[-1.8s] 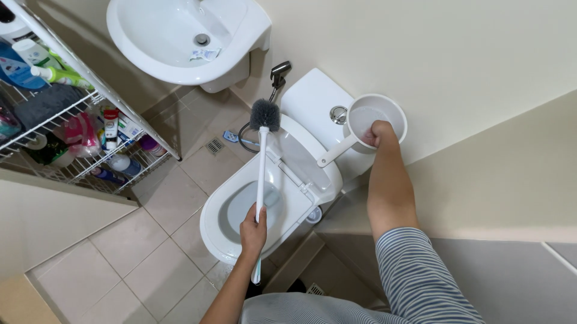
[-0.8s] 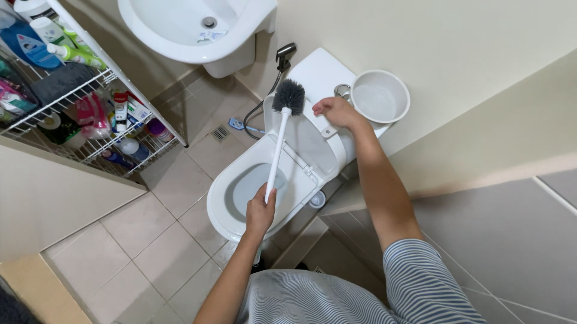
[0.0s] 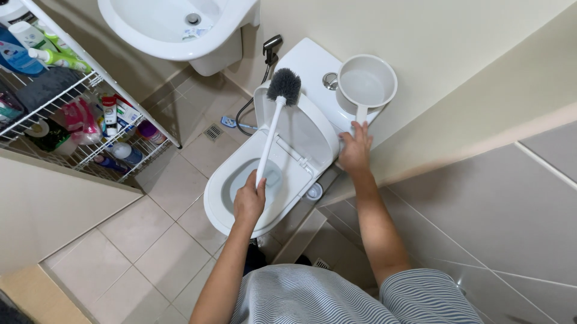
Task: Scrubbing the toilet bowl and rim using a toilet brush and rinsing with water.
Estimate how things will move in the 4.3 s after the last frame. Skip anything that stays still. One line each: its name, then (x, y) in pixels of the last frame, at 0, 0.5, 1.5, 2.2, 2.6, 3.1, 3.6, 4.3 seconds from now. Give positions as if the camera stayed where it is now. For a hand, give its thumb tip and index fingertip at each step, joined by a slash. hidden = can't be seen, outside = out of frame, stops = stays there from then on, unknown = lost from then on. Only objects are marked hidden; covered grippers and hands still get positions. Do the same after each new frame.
toilet brush with white handle and dark bristles: (270, 140) (264, 138) (282, 156) (278, 162) (290, 166) (299, 166) (323, 165) (337, 179)
left hand: (264, 180)/(259, 170) (257, 170)/(251, 159) (260, 189)/(256, 175) (260, 197)/(254, 184) (271, 205)/(264, 192) (285, 207)/(280, 192) (304, 208)/(295, 190) (285, 161)/(281, 152)
right hand: (347, 149)/(339, 137) (326, 154)/(320, 145) (312, 167)/(313, 157) (308, 173)/(310, 169) (302, 182)/(306, 174) (289, 190)/(276, 190) (320, 189)/(321, 185) (335, 205)/(340, 204)

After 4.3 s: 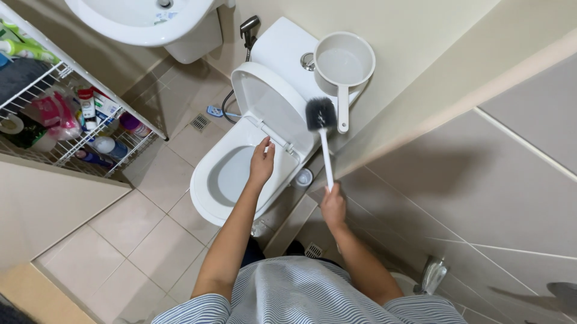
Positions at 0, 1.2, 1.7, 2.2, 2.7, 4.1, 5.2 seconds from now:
toilet brush with white handle and dark bristles: (326, 160) (323, 190) (327, 176) (303, 167) (290, 177) (273, 157) (228, 105)
white toilet lid: (274, 104) (272, 98) (274, 94) (276, 89) (276, 89) (276, 89) (269, 90)
left hand: (272, 145)/(268, 137) (281, 112)/(276, 104) (288, 113)/(280, 102) (271, 121)/(269, 114) (258, 150)/(258, 150) (250, 173)/(247, 173) (210, 139)/(210, 129)
right hand: (325, 187)/(331, 185) (326, 213)/(329, 218) (326, 200)/(327, 205) (295, 174)/(290, 186) (295, 172)/(283, 183) (293, 143)/(280, 151) (282, 123)/(301, 96)

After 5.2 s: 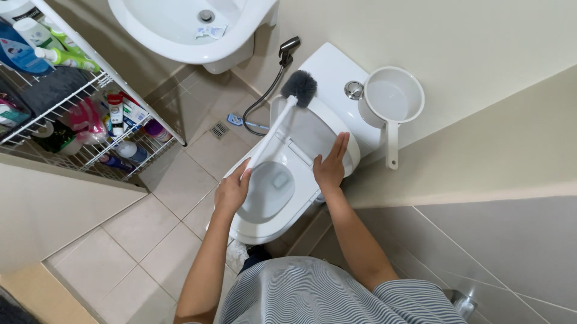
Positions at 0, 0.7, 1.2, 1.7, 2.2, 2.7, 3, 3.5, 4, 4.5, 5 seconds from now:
toilet brush with white handle and dark bristles: (270, 136) (243, 137) (249, 133) (251, 122) (247, 147) (245, 144) (247, 144) (268, 158) (259, 168) (285, 165) (301, 160)
white toilet lid: (317, 130) (300, 135) (302, 121) (298, 125) (286, 127) (285, 128) (286, 132) (289, 149) (296, 153) (301, 143) (310, 137)
left hand: (250, 170)/(249, 159) (233, 161)/(233, 154) (240, 151)/(242, 149) (237, 141)/(238, 137) (244, 159)/(246, 162) (236, 168)/(236, 167) (235, 175)/(237, 172) (249, 193)/(251, 185) (249, 208)/(249, 199) (269, 203)/(268, 192) (285, 199)/(284, 189)
right hand: (320, 156)/(344, 132) (292, 153)/(316, 128) (317, 125)/(335, 101) (300, 144)/(319, 119) (294, 150)/(311, 127) (291, 152)/(308, 131) (291, 154)/(308, 130) (293, 169)/(300, 143) (308, 171)/(312, 145) (321, 176)/(332, 149) (334, 167)/(349, 139)

